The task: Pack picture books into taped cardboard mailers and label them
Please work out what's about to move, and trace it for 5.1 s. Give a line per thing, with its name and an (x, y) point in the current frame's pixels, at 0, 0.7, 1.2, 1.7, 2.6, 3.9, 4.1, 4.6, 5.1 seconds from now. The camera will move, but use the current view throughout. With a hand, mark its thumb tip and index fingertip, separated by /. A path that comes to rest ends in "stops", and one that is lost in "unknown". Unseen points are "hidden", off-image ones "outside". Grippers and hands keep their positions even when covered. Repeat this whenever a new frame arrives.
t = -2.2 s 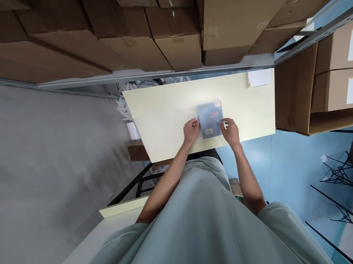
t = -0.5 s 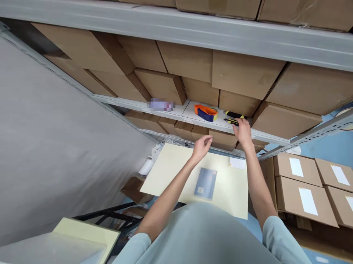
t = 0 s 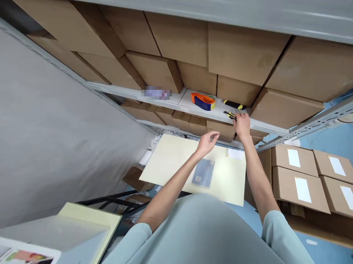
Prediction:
yellow and black utility knife: (232, 116) (200, 171) (199, 169) (195, 165) (194, 164) (196, 187) (216, 160) (225, 110) (230, 111)
left hand: (217, 136)/(220, 135) (200, 171)/(200, 173) (196, 174)/(196, 174) (193, 176)/(192, 180) (194, 159)/(193, 162) (194, 161)/(195, 163) (201, 147)/(204, 147) (218, 129)/(221, 117) (202, 156)/(201, 150)
right hand: (233, 120)/(232, 118) (199, 176)/(201, 174) (199, 173)/(201, 172) (196, 169)/(200, 164) (195, 168)/(196, 163) (198, 193)/(200, 186) (215, 164)/(218, 157) (228, 114)/(227, 110) (225, 139)/(223, 136)

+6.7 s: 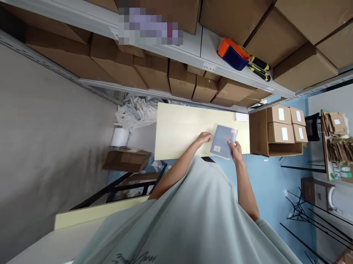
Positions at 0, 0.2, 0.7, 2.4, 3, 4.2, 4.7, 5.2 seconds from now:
plastic-wrapped picture book: (223, 142) (221, 139) (212, 131) (171, 119) (169, 119) (172, 120) stops
right hand: (228, 141)/(230, 142) (229, 138)/(228, 137) (219, 129)/(215, 125) (175, 119)/(177, 124) (185, 117)/(184, 118) outside outside outside

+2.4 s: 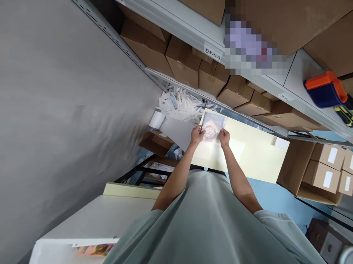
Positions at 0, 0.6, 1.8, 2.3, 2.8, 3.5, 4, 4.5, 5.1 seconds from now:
cardboard mailer box: hidden hidden outside outside outside outside (223, 208) (261, 165) (259, 162)
left hand: (204, 132)/(203, 127) (205, 133)/(203, 128) outside unknown
right hand: (217, 130)/(216, 134) (231, 135)/(227, 133) outside outside outside outside (312, 256)/(300, 219) (308, 198)/(307, 191) (294, 190)/(291, 180)

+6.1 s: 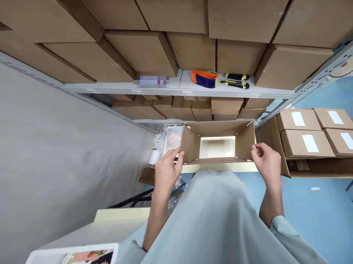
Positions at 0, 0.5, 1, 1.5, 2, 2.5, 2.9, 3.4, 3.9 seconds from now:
cardboard mailer box: (218, 143) (219, 145) (218, 143) (217, 143) (217, 140) (216, 139) (216, 136) (216, 137) (214, 138)
left hand: (183, 153)/(185, 148) (194, 154)/(195, 146) (197, 150)/(200, 150) (203, 137)/(184, 124) (198, 139)/(199, 138) (198, 138)/(194, 135) (196, 136)/(191, 131) (199, 137)/(194, 135) (196, 138)/(193, 135)
right hand: (253, 146)/(252, 150) (238, 148)/(237, 144) (233, 149)/(230, 148) (237, 134)/(248, 123) (239, 139)/(238, 140) (238, 142)/(239, 138) (240, 139)/(240, 134) (237, 139)/(237, 136) (237, 140)/(236, 137)

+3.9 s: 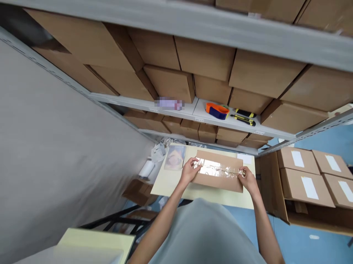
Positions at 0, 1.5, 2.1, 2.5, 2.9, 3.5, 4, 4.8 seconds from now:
cardboard mailer box: (218, 171) (210, 172) (210, 172) (210, 172) (210, 172) (210, 172) (210, 172) (213, 167)
orange and blue tape dispenser: (217, 111) (215, 122) (216, 156) (198, 171) (200, 178) (205, 193) (235, 169) (226, 167)
left hand: (200, 165)/(198, 162) (199, 140)/(200, 137) (188, 180)/(188, 180) (140, 183)/(148, 161) (148, 187)/(152, 190) (183, 180)/(185, 182) (180, 166)/(183, 169) (189, 161)/(188, 165)
right hand: (240, 174)/(239, 170) (204, 132)/(207, 131) (190, 177)/(190, 169) (184, 191)/(187, 190) (194, 190)/(191, 196) (195, 202)/(204, 200) (222, 177)/(235, 178) (218, 171)/(227, 173)

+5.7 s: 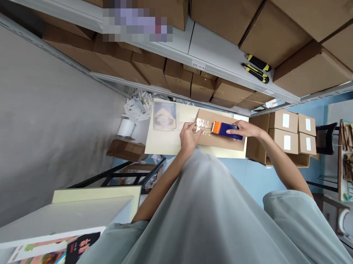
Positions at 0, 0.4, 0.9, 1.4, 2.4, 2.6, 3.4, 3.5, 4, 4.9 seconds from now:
orange and blue tape dispenser: (227, 130) (232, 133) (269, 141) (268, 140) (251, 140) (260, 137) (234, 46) (227, 44) (220, 49) (221, 55)
left hand: (203, 129)/(199, 123) (203, 126)/(200, 123) (199, 126)/(194, 123) (197, 127)/(193, 122) (198, 127)/(192, 121) (200, 125)/(191, 114) (233, 77)/(240, 59) (229, 74)/(235, 56) (217, 97)/(221, 84) (209, 126)/(200, 124)
right hand: (226, 135)/(233, 136) (232, 138)/(238, 141) (273, 143)/(276, 150) (272, 142)/(272, 146) (251, 142)/(251, 143) (259, 139)/(262, 140) (238, 61)/(237, 58) (233, 56)/(231, 52) (229, 58)/(228, 46) (242, 133)/(243, 129)

